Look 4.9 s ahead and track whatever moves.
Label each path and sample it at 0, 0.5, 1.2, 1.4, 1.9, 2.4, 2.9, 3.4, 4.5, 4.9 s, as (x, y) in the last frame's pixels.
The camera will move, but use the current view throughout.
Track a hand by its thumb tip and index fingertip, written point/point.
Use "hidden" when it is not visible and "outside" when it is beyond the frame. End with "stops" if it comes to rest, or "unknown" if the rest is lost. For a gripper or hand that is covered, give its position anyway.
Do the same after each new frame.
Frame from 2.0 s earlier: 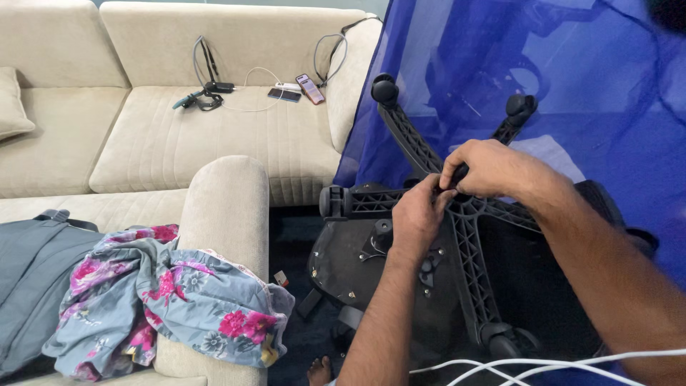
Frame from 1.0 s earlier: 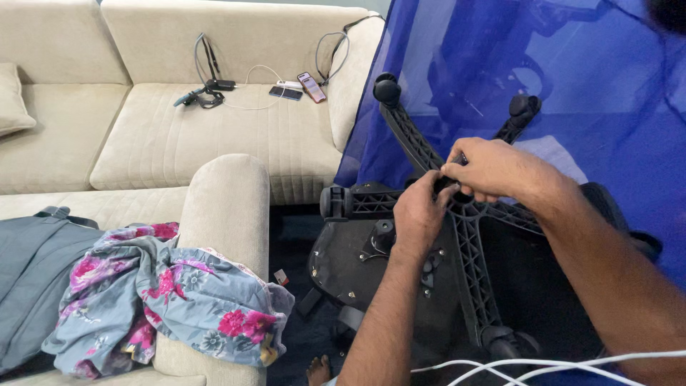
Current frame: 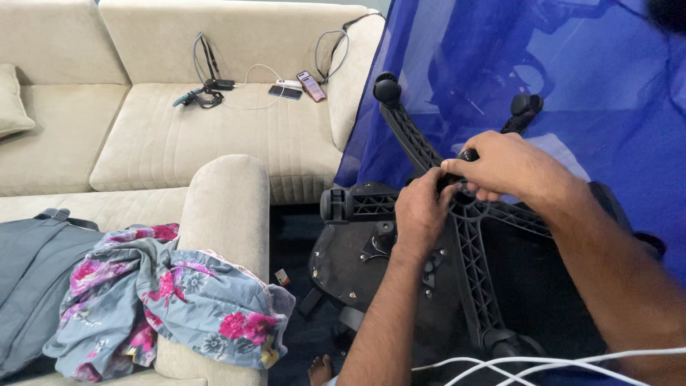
black-handled screwdriver: (451, 175) (453, 177) (456, 180) (456, 179) (456, 181) (456, 182) (456, 181) (458, 184) (506, 175) (477, 177)
black five-spoke wheeled chair base: (467, 202) (467, 202) (467, 202) (467, 202) (467, 202) (467, 202) (467, 202) (467, 202) (455, 186) (451, 188)
left hand: (458, 187)/(446, 176) (461, 190)/(450, 178) (464, 192)/(451, 181) (464, 190)/(452, 179) (461, 191)/(449, 182) (464, 194)/(454, 182) (462, 192)/(451, 178) (457, 198)/(446, 181) (390, 234)/(428, 234) (367, 228)/(396, 225)
right hand: (450, 167)/(470, 178) (458, 169)/(467, 172) (467, 185)/(468, 174) (465, 184)/(465, 171) (458, 180)/(470, 173) (455, 179)/(463, 176) (464, 180)/(466, 170) (458, 179)/(461, 177) (522, 139)/(523, 155) (484, 150)/(497, 167)

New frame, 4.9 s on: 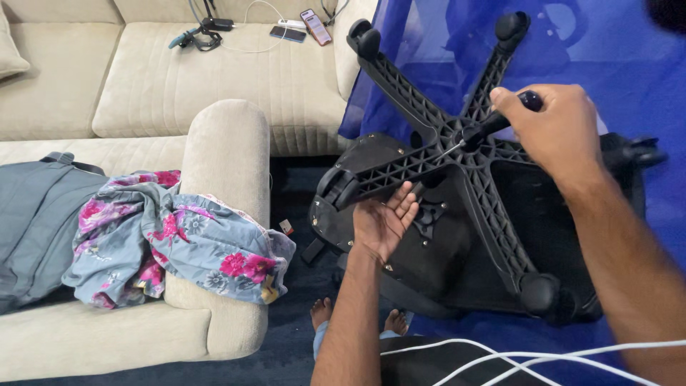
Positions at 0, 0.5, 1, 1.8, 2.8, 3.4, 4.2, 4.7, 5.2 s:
black-handled screwdriver: (488, 127) (469, 132) (473, 135) (472, 142) (475, 139) (473, 140) (471, 144) (471, 149) (469, 150)
left hand: (371, 184)/(400, 181) (434, 171)/(460, 174) (454, 140)/(471, 151) (455, 136)/(476, 151) (455, 143)/(479, 150) (447, 144)/(471, 149) stops
right hand: (497, 96)/(510, 116) (477, 134)/(471, 104) (473, 128)/(482, 125) (477, 145)/(478, 129) (488, 137)/(486, 119) (482, 133)/(488, 136) (492, 142)/(481, 125) (490, 148)/(477, 126) (488, 150)/(471, 132)

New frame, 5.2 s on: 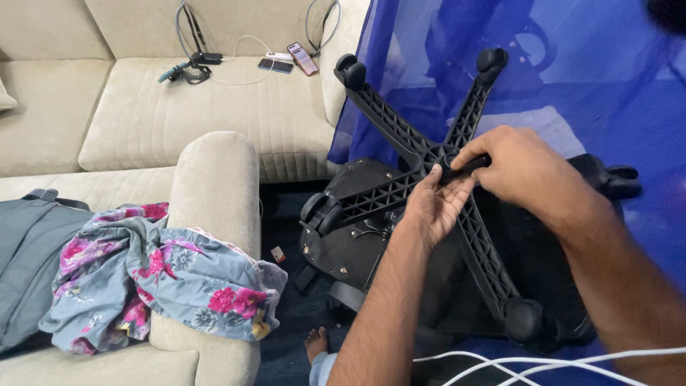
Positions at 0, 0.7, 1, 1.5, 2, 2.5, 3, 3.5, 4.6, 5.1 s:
right hand: (471, 173)/(454, 156) (460, 172)/(471, 163) (471, 172)/(463, 154) (477, 172)/(472, 157) (472, 168)/(471, 154) (473, 162)/(476, 149) (468, 155)/(472, 151) (462, 162)/(466, 153) (473, 169)/(458, 147) (466, 176)/(455, 154)

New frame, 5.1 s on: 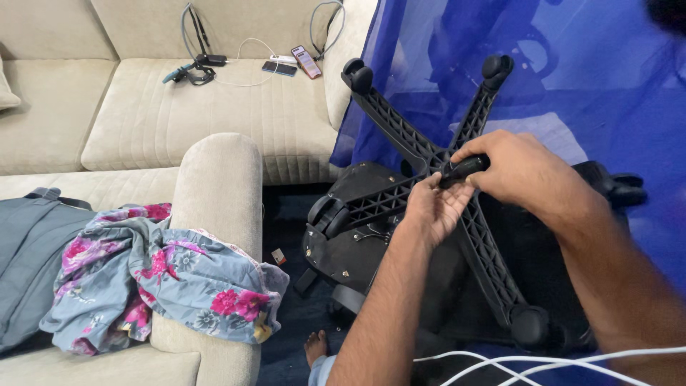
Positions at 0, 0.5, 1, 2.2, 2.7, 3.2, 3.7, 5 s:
black-handled screwdriver: (452, 173) (486, 157) (490, 152) (411, 162) (395, 160) (387, 148) (376, 140) (366, 136)
black five-spoke wheeled chair base: (447, 168) (447, 168) (454, 165) (430, 194) stops
left hand: (436, 174)/(457, 175) (431, 221)/(436, 232) (441, 232)/(477, 255) (336, 195)/(348, 181) (369, 158)/(394, 164) (369, 151)/(386, 152) (361, 148)/(381, 139) (376, 146)/(358, 121)
right hand: (469, 179)/(458, 157) (498, 143)/(505, 143) (511, 129)/(518, 134) (425, 159)/(426, 144) (399, 167)/(398, 146) (394, 150)/(397, 119) (376, 127)/(382, 99) (372, 118)/(372, 99)

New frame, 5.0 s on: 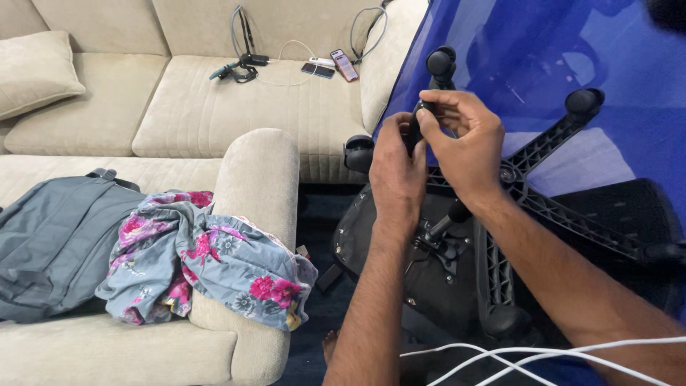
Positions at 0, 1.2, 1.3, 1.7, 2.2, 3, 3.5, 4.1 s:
left hand: (423, 141)/(408, 116) (431, 130)/(421, 97) (430, 133)/(420, 101) (428, 126)/(420, 92) (428, 131)/(417, 94) (431, 130)/(417, 99) (425, 131)/(410, 100) (434, 129)/(414, 96)
right hand: (423, 112)/(425, 94) (425, 116)/(432, 100) (421, 120)/(434, 106) (428, 113)/(430, 90) (428, 114)/(431, 93) (421, 118)/(430, 103) (417, 120)/(421, 100) (422, 117)/(423, 99)

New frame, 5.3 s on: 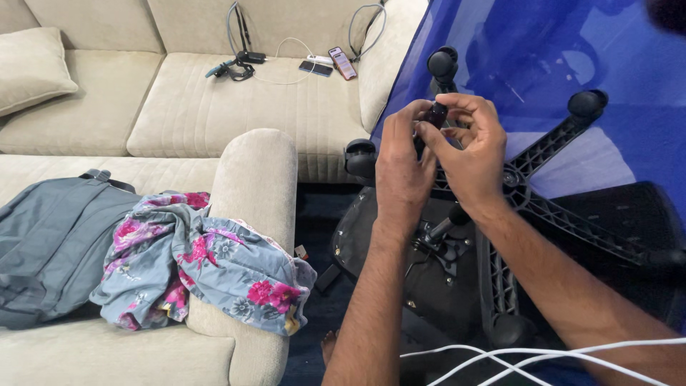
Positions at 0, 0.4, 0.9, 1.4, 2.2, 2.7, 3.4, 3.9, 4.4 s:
black-handled screwdriver: (424, 131) (426, 131) (424, 133) (427, 135) (425, 134) (425, 139) (429, 145) (430, 148) (487, 145)
left hand: (434, 137)/(424, 101) (435, 134)/(427, 101) (432, 149)/(422, 109) (428, 157)/(416, 133) (435, 148)/(426, 118) (431, 152)/(425, 128) (435, 159)/(422, 136) (433, 160)/(421, 140) (483, 167)/(477, 141)
right hand: (425, 129)/(441, 106) (429, 131)/(438, 102) (435, 126)/(443, 99) (431, 122)/(440, 98) (441, 125)/(446, 97) (437, 132)/(446, 106) (438, 138)/(453, 115) (428, 151)/(446, 116) (490, 141)/(529, 103)

